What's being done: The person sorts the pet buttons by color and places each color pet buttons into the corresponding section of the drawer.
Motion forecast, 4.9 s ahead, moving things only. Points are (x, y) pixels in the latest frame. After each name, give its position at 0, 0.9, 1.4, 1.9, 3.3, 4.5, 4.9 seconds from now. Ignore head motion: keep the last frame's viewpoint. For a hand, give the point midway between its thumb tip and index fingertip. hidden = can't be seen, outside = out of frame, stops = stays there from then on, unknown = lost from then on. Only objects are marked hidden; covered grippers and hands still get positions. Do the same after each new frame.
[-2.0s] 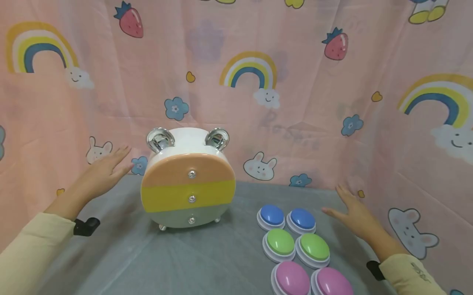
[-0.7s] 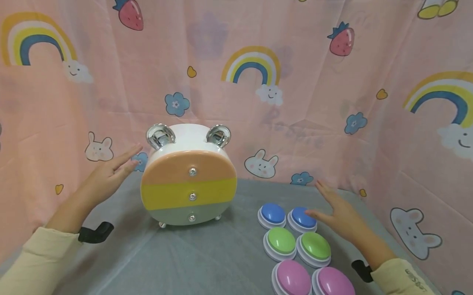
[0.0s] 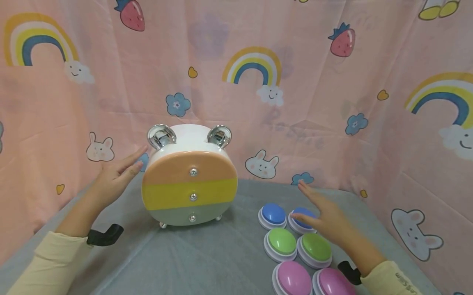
right hand: (300, 198) (277, 199) (265, 200) (249, 195) (214, 182) (200, 174) (198, 172)

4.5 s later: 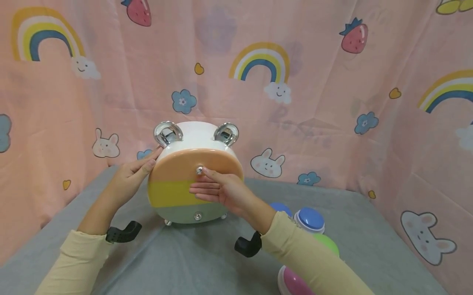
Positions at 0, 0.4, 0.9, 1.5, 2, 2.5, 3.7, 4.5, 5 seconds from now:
orange drawer: (196, 166) (196, 166) (196, 167) (196, 173) (197, 180) (198, 187) (199, 197) stops
right hand: (206, 173) (205, 171) (203, 171) (203, 181) (205, 192) (205, 203) (206, 220) (207, 222) (219, 228)

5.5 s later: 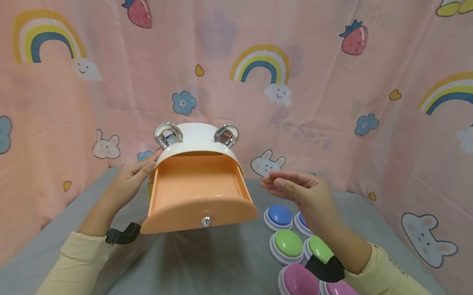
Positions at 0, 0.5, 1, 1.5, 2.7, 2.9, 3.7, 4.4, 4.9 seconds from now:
blue pet button: (279, 217) (279, 217) (279, 217) (279, 217) (278, 215) (278, 215) (280, 196) (274, 178) (266, 169)
right hand: (276, 177) (283, 175) (289, 184) (286, 194) (282, 212) (282, 213) (285, 192) (281, 172) (275, 163)

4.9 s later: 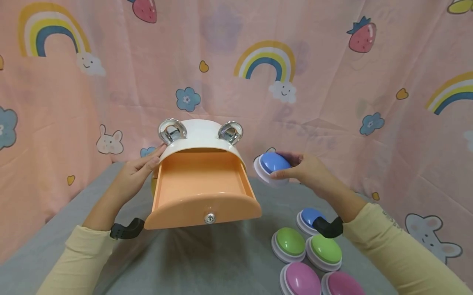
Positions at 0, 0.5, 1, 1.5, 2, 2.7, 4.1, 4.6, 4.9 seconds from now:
blue pet button: (272, 167) (261, 154) (240, 150) (212, 154) (196, 164) (186, 177) (182, 185) stops
right hand: (279, 161) (268, 149) (247, 144) (220, 148) (203, 159) (193, 173) (188, 180) stops

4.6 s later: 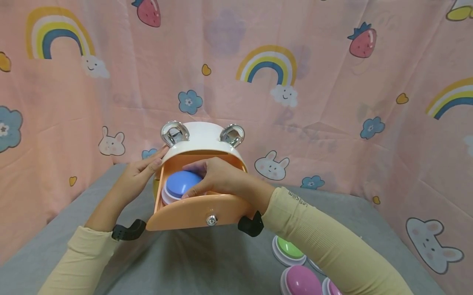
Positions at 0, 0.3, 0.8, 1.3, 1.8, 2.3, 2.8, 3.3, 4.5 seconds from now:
right hand: (189, 182) (189, 183) (192, 177) (233, 161) (273, 167) (301, 175) (314, 193) (319, 203) (322, 219)

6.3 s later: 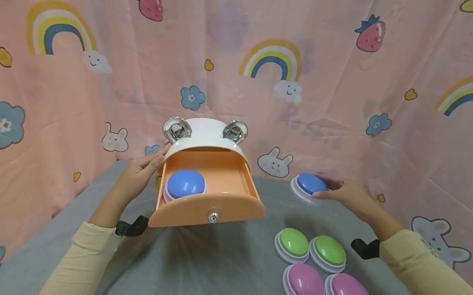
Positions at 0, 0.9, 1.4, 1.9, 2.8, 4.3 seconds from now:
blue pet button: (309, 188) (293, 182) (280, 177) (268, 171) (243, 171) (228, 178)
right hand: (321, 183) (304, 176) (291, 172) (279, 167) (253, 166) (237, 173)

